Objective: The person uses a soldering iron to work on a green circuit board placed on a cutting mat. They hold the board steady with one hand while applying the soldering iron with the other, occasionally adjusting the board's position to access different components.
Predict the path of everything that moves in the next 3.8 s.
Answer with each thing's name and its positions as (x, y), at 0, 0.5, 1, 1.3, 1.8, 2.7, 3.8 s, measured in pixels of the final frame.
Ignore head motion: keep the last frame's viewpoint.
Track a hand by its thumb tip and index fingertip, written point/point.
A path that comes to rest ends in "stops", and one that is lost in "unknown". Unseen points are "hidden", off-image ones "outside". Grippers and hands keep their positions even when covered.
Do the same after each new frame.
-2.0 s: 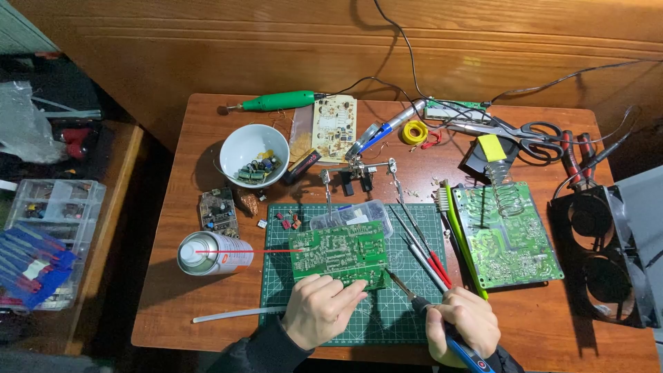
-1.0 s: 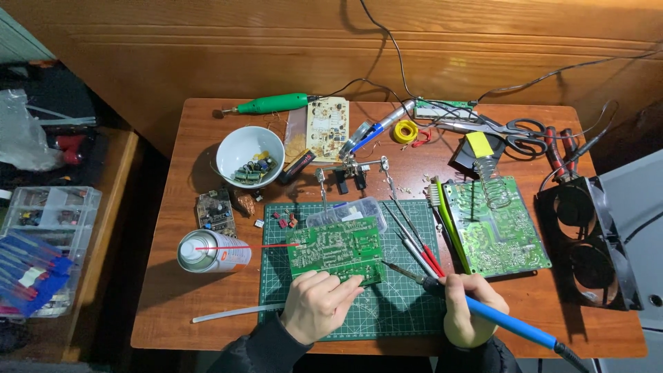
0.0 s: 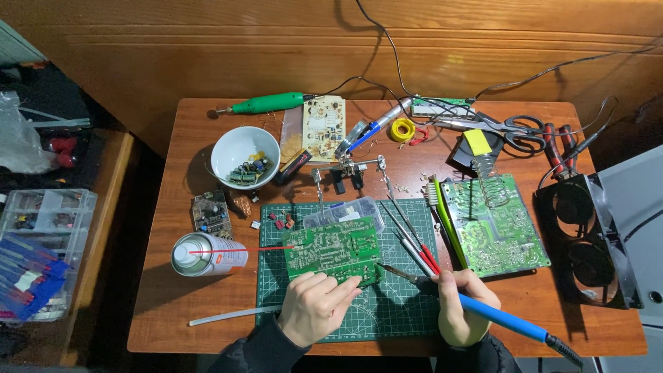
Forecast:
blue soldering iron: (464, 301) (463, 304) (458, 314) (450, 318) (448, 318) (450, 319) (459, 309)
right hand: (445, 271)/(434, 281) (445, 273)/(438, 290) (438, 291)/(440, 302) (429, 293)/(433, 303) (426, 291)/(433, 304) (430, 290)/(433, 305) (439, 285)/(443, 298)

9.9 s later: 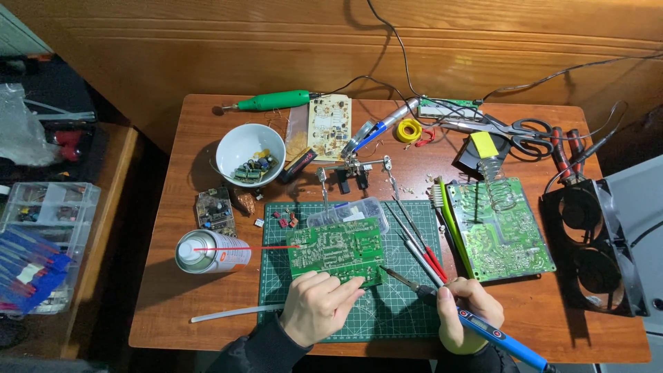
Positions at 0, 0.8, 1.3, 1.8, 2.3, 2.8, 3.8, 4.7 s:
blue soldering iron: (462, 313) (463, 313) (465, 314) (470, 317) (473, 300) (473, 298) (461, 312) (459, 311)
left hand: (362, 289)/(362, 281) (361, 288)/(361, 281) (362, 289)/(362, 281) (355, 294)/(355, 284) (319, 279)/(314, 282) (355, 279)/(316, 264) (354, 279)/(321, 274) (355, 278)/(322, 272)
right hand: (443, 288)/(444, 300) (444, 287)/(447, 300) (447, 287)/(448, 299) (454, 290)/(452, 303) (462, 289)/(453, 281) (452, 282)/(449, 281) (435, 291)/(439, 293) (434, 290)/(437, 292)

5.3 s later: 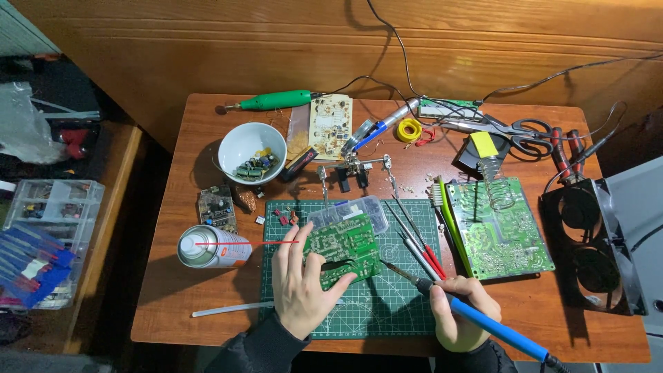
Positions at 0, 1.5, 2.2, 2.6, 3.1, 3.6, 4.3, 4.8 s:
blue soldering iron: (460, 307) (459, 307) (463, 308) (470, 318) (472, 316) (469, 320) stops
black tweezers: (330, 265) (331, 268) (328, 267) (332, 302) (342, 300) (350, 298) stops
left hand: (354, 272)/(322, 268) (355, 273)/(323, 268) (348, 268)/(321, 267) (333, 308)/(319, 303) (329, 291)/(324, 300) (354, 299)/(347, 296) stops
right hand: (437, 288)/(441, 290) (433, 287)/(438, 287) (440, 288)/(442, 286) (454, 303)/(457, 298) (456, 301)/(456, 295) (453, 309)/(452, 302) (448, 309)/(447, 304) (446, 309)/(446, 302)

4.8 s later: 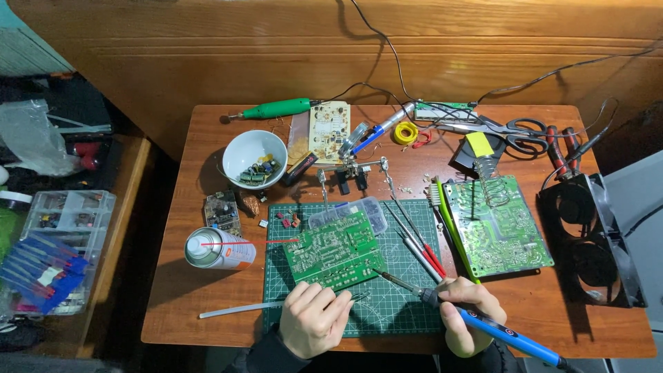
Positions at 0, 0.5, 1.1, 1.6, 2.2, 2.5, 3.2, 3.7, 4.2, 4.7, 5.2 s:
blue soldering iron: (461, 314) (461, 313) (461, 305) (454, 309) (449, 307) (448, 307) (447, 307) stops
black tweezers: (351, 297) (353, 296) (354, 286) (354, 278) stops
left hand: (351, 297)/(346, 297) (351, 295)/(346, 296) (348, 282)/(348, 276) stops
right hand: (444, 304)/(444, 297) (444, 305)/(444, 298) (443, 292)/(441, 291) (432, 293)/(432, 297) (428, 290)/(429, 296) (427, 289)/(428, 294) (426, 289)/(427, 294) (424, 290)/(426, 294) (423, 291)/(424, 296) stops

